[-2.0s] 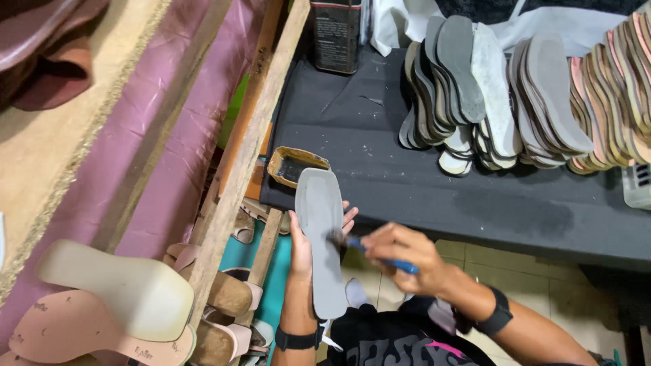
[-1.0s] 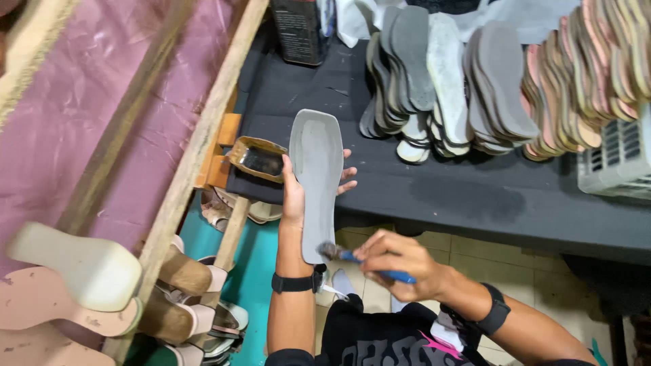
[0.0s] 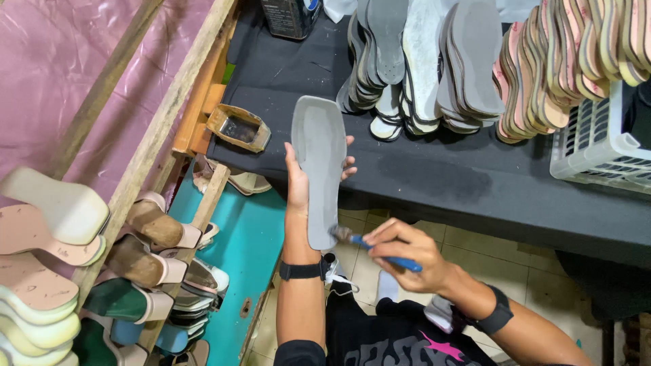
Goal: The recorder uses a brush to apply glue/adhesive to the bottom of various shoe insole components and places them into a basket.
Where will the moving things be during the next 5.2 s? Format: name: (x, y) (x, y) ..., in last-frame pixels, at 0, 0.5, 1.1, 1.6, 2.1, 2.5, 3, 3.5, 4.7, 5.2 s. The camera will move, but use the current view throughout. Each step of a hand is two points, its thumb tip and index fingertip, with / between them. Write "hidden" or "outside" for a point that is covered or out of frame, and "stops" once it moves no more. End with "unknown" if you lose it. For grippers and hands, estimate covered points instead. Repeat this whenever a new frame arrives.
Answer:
gray insole: (321, 171) (332, 179) (328, 185) (332, 185) (330, 182) (316, 173) (296, 165) (286, 184) (265, 171) (262, 172)
blue-handled glue brush: (374, 249) (374, 230) (375, 251) (384, 261) (367, 270) (358, 273) (347, 221) (274, 175) (259, 230) (258, 241)
left hand: (285, 144)/(337, 131) (298, 150)/(347, 140) (292, 156)/(340, 143) (297, 157)/(345, 144) (295, 154)/(342, 140) (280, 146)/(327, 133) (262, 136)/(312, 126) (260, 150)/(302, 144) (235, 143)/(280, 134) (230, 144)/(280, 135)
right hand: (375, 261)/(374, 256) (369, 243)/(370, 237) (373, 269)/(368, 263) (381, 276)/(378, 268) (374, 288)/(367, 278) (364, 297)/(352, 284) (345, 233)/(342, 227) (283, 194)/(269, 184) (264, 240)/(252, 234) (262, 248)/(257, 245)

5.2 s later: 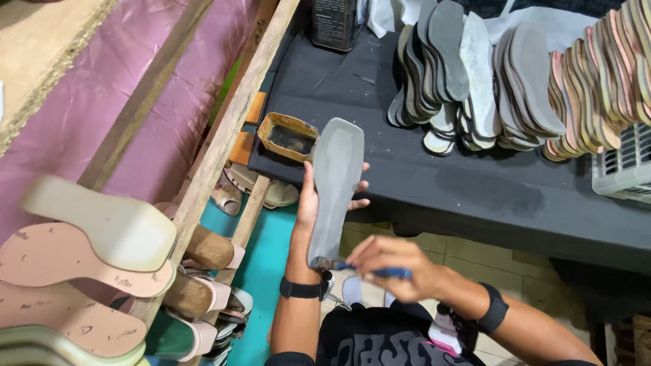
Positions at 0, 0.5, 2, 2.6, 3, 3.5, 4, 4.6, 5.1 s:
gray insole: (334, 192) (343, 195) (378, 232) (427, 235) (487, 238) (534, 242) (543, 247) (511, 224) (470, 209)
blue-handled glue brush: (360, 268) (366, 282) (445, 201) (520, 203) (597, 241) outside outside (623, 255) (549, 263)
left hand: (303, 162)/(351, 154) (317, 166)/(362, 159) (366, 193)/(403, 197) (418, 194)/(452, 204) (484, 193)/(514, 208) (530, 201)/(556, 212) (536, 205)/(558, 209) (494, 190)/(526, 186) (450, 178)/(484, 172)
right hand: (365, 276)/(361, 273) (370, 290)/(362, 280) (436, 210)/(440, 203) (508, 216)/(512, 207) (580, 254)/(587, 246) (649, 264)/outside outside (606, 274)/(612, 268) (543, 281)/(543, 270)

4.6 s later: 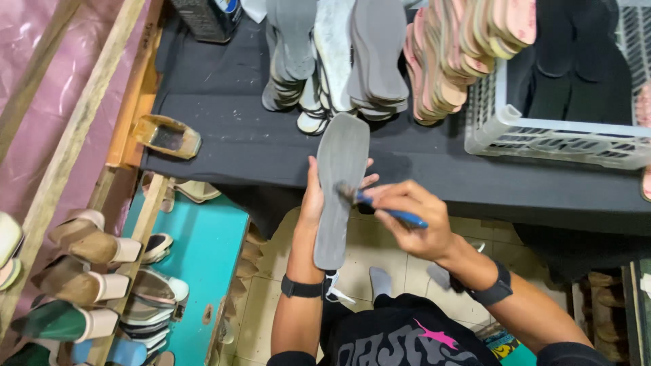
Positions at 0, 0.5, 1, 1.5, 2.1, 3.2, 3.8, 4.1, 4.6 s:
gray insole: (337, 188) (294, 178) (253, 169) (223, 163) (166, 177) (152, 207) (301, 182) (413, 188) (523, 179)
blue-handled glue brush: (380, 205) (323, 223) (293, 206) (263, 223) (212, 190) (173, 132) stops
left hand: (306, 157)/(355, 149) (260, 151)/(310, 141) (214, 146)/(266, 132) (184, 139)/(233, 124) (121, 157)/(169, 139) (101, 182)/(147, 162) (289, 138)/(329, 148) (418, 136)/(457, 161) (489, 130)/(515, 154)
right hand: (374, 226)/(372, 219) (321, 238)/(310, 229) (282, 214)/(275, 207) (258, 219)/(242, 215) (187, 193)/(184, 192) (184, 159)/(144, 136) (341, 143)/(344, 127) (473, 170)/(475, 157) (603, 153)/(601, 141)

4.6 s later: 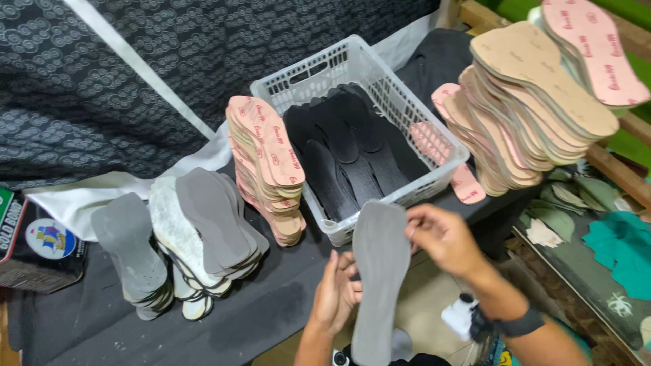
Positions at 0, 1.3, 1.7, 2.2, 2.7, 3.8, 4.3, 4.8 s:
gray insole: (379, 280) (351, 165) (354, 165) (350, 162) (350, 162) (350, 162) (350, 162) hidden
gray insole: (216, 218) (216, 218) (216, 218) (216, 218) (216, 218) (197, 227) outside outside
left hand: (332, 253)/(364, 253) (259, 298)/(282, 285) (265, 296)/(288, 285) (248, 318)/(270, 301) outside outside outside outside
right hand: (409, 229)/(403, 219) (353, 125)/(351, 119) (354, 120)/(356, 119) (309, 75)/(300, 62) (248, 288)/(236, 274) (200, 279)/(220, 264) outside outside

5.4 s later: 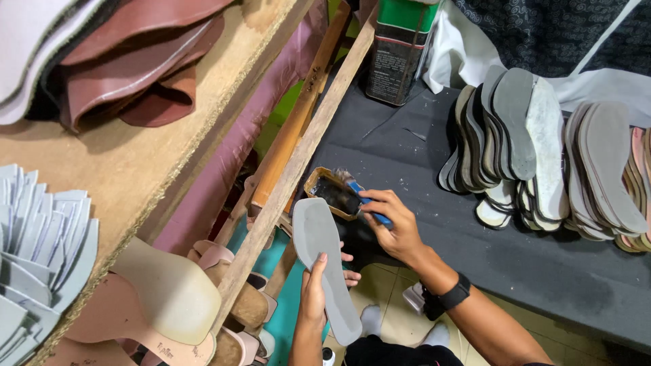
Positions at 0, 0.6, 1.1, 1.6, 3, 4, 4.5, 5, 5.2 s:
blue-handled glue brush: (363, 197) (361, 207) (378, 197) (371, 209) (411, 242) (406, 270) (407, 277) (410, 263) (414, 285)
gray insole: (325, 267) (325, 266) (327, 267) (328, 268) (372, 267) (361, 266) (360, 268) (374, 260) (374, 259)
left hand: (322, 253)/(341, 244) (317, 248)/(340, 241) (298, 252)/(341, 244) (295, 254)/(338, 240) (354, 240)/(382, 234) (325, 240)/(376, 237) (327, 238)/(373, 245) (365, 228)/(397, 235) (366, 226)/(403, 229)
right hand: (365, 216)/(364, 208) (362, 214)/(364, 207) (386, 197)/(390, 194) (374, 216)/(369, 210) (416, 254)/(418, 243) (421, 289)/(415, 276) (421, 291)/(414, 281) (423, 286)/(416, 273) (424, 304)/(420, 294)

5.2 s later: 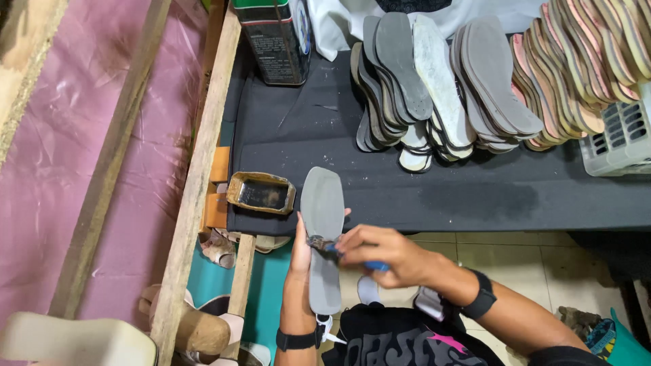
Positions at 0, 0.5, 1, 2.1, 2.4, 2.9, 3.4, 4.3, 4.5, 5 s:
blue-handled glue brush: (347, 253) (350, 282) (366, 272) (523, 277) (560, 327) (574, 342) (592, 336) (584, 343) (588, 279) (578, 315)
gray insole: (323, 238) (319, 234) (336, 222) (452, 197) (467, 205) (465, 215) (466, 220) (468, 239) (492, 244) (484, 251)
left hand: (296, 212)/(334, 202) (290, 208)/(333, 201) (303, 197)/(351, 189) (430, 169)/(468, 164) (443, 180)/(479, 169) (437, 192)/(478, 176) (437, 197)/(477, 181) (441, 217)/(481, 201) (464, 218)/(505, 208) (453, 220)/(504, 219)
right hand: (356, 268)/(345, 261) (361, 297)/(348, 290) (376, 293)/(363, 284) (527, 296)/(528, 289) (570, 347)/(568, 342) (585, 362)/(584, 357) (605, 353)/(605, 350) (594, 351)/(585, 348) (585, 287)/(581, 279) (579, 323)/(577, 318)

